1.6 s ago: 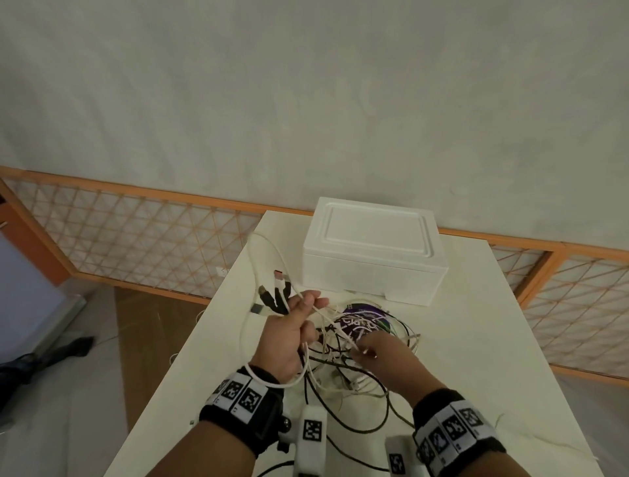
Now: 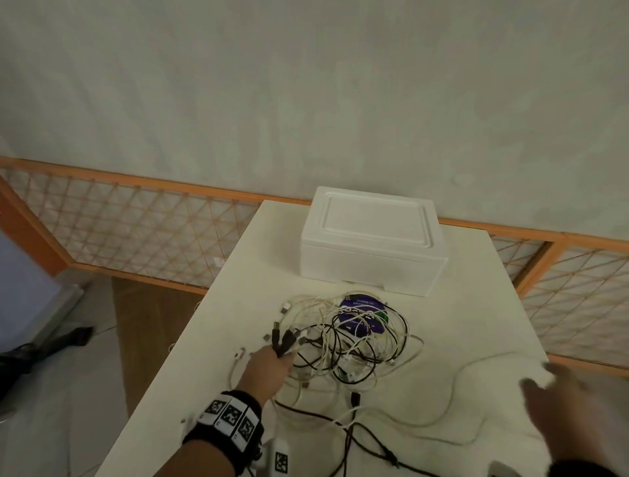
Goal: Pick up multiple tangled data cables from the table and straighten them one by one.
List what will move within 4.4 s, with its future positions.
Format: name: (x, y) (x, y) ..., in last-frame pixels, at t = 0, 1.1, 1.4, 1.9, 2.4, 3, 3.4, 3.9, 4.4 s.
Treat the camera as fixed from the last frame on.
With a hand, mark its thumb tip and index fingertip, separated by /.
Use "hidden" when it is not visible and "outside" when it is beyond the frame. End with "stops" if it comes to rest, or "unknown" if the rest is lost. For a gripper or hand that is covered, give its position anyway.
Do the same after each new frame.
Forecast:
bundle of black and white data cables: (280, 398) (264, 424) (276, 419) (252, 422) (252, 433) (284, 385) (290, 374) (306, 376) (295, 368)
tangled pile of cables: (352, 339) (374, 320) (375, 320) (392, 319) stops
left hand: (294, 349)/(289, 369) (262, 368)/(271, 369) (283, 361)/(292, 363) (241, 361)/(253, 372) (255, 381)/(265, 384) (298, 341)/(309, 337) (301, 318)/(306, 330) (313, 345)/(317, 335) (303, 324)/(306, 325)
right hand: (506, 357)/(530, 352) (345, 361)/(349, 317) (324, 364)/(323, 330) (269, 420)/(258, 399) (318, 348)/(301, 332) (333, 320)/(332, 320) (355, 306)/(356, 306) (330, 332)/(327, 330) (329, 300)/(334, 321)

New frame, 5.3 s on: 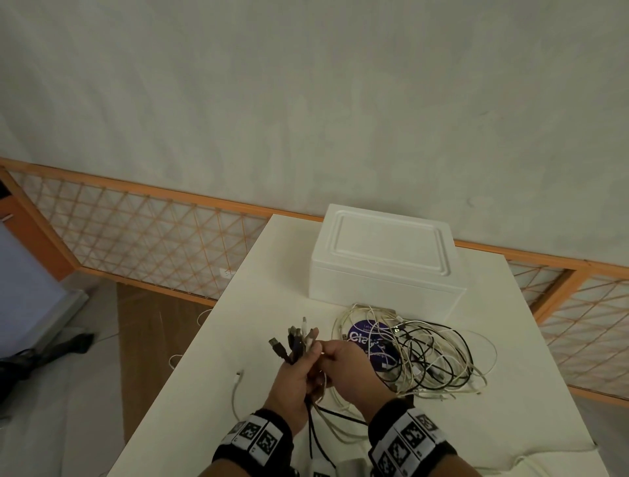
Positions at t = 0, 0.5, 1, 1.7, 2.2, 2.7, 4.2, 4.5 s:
bundle of black and white data cables: (310, 403) (278, 403) (293, 428) (269, 429) (290, 436) (263, 440) (283, 427) (287, 459)
left hand: (320, 348)/(323, 335) (240, 333)/(249, 359) (323, 372)/(320, 375) (261, 346)/(270, 374) (298, 404)/(312, 408) (261, 366)/(276, 386) (147, 377)/(148, 398) (204, 351)/(204, 383)
right hand: (315, 358)/(306, 366) (343, 382)/(342, 382) (331, 374)/(324, 370) (413, 404)/(413, 400) (240, 394)/(233, 376) (227, 418)/(255, 335) (474, 448)/(457, 443) (418, 437)/(403, 388)

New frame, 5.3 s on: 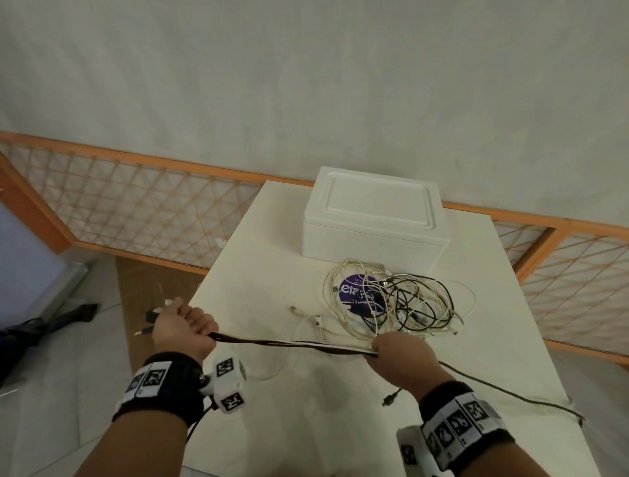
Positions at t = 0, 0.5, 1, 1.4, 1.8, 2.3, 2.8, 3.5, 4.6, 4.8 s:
bundle of black and white data cables: (295, 344) (296, 349) (302, 349) (300, 383) (333, 366) (323, 366) (296, 367) (294, 342) (286, 369) (278, 363)
left hand: (181, 300)/(182, 317) (176, 315)/(175, 328) (154, 312)/(152, 320) (185, 285)/(181, 302) (358, 301)/(361, 311) (347, 317)/(343, 345) (317, 314)/(312, 340) (274, 270)/(274, 299) (180, 320)/(177, 334) (166, 316)/(154, 329)
right hand: (364, 347)/(374, 351) (379, 354)/(393, 358) (415, 359)/(430, 366) (428, 351)/(434, 359) (356, 326)/(356, 324) (359, 335)/(386, 334) (495, 358)/(503, 371) (264, 354)/(277, 328) (375, 383)/(369, 379) (412, 440)/(408, 413)

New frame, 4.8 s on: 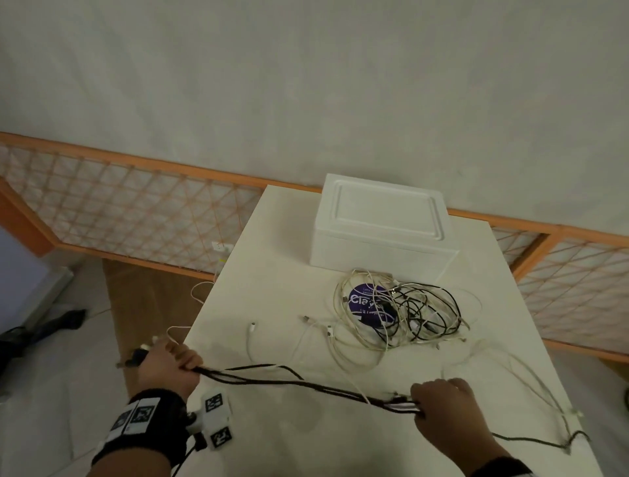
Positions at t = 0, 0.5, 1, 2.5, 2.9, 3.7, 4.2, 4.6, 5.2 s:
bundle of black and white data cables: (300, 383) (297, 407) (286, 424) (275, 411) (260, 403) (287, 369) (312, 358) (303, 353) (279, 348)
short white cable: (272, 369) (272, 369) (272, 369) (272, 369) (272, 369) (305, 317) hidden hidden hidden
left hand: (180, 336)/(169, 351) (186, 325)/(181, 341) (194, 324)/(193, 343) (231, 346)/(236, 354) (233, 344)/(239, 357) (291, 312)/(297, 311) (321, 308)/(322, 304) (298, 294)/(306, 293) (245, 284)/(256, 291)
right hand: (435, 457)/(431, 431) (405, 380)/(403, 357) (386, 408)/(389, 429) (345, 343)/(348, 349) (325, 330)/(328, 328) (325, 288)/(319, 288) (312, 295)/(304, 289) (318, 312)/(327, 312) (315, 313)/(313, 302)

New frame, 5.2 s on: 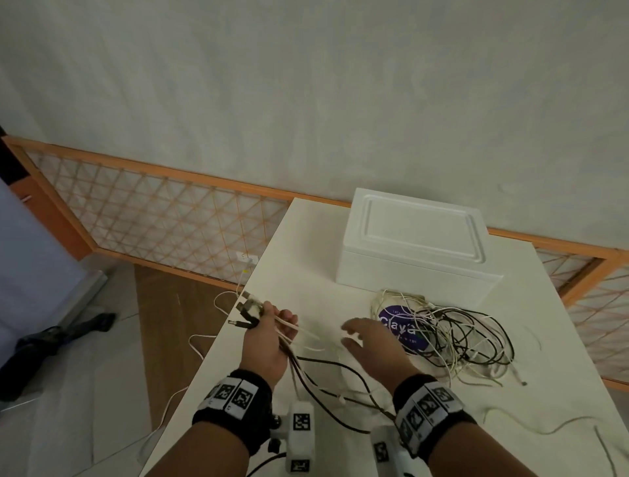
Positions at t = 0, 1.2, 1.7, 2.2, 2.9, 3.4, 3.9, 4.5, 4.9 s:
bundle of black and white data cables: (303, 374) (295, 394) (302, 397) (288, 380) (299, 404) (316, 408) (316, 411) (320, 409) (314, 409)
left hand: (270, 302)/(281, 310) (271, 305)/(273, 325) (267, 293)/(262, 323) (204, 270)/(204, 302) (228, 292)/(222, 317) (326, 336)/(334, 343) (343, 355)/(349, 361) (339, 351)/(349, 352) (334, 354)/(335, 363)
right hand: (342, 338)/(339, 325) (368, 312)/(358, 316) (365, 376)/(356, 340) (367, 432)/(370, 428) (387, 407)/(392, 401) (333, 382)/(329, 372) (366, 354)/(364, 356) (345, 390)/(329, 399) (388, 362)/(376, 330)

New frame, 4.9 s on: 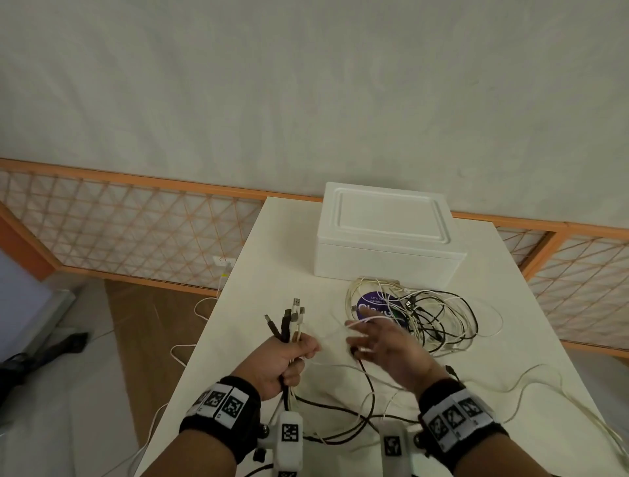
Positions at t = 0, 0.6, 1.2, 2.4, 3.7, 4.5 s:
bundle of black and white data cables: (300, 395) (295, 384) (305, 382) (312, 373) (349, 397) (354, 404)
left hand: (315, 341)/(317, 349) (311, 320)/(327, 332) (252, 309)/(259, 310) (202, 308)/(208, 335) (250, 343)/(261, 365) (344, 330)/(353, 339)
right hand: (366, 342)/(354, 315) (315, 399)/(315, 411) (410, 348)/(442, 375) (404, 403)/(406, 399) (412, 410)/(424, 411) (384, 340)/(390, 347)

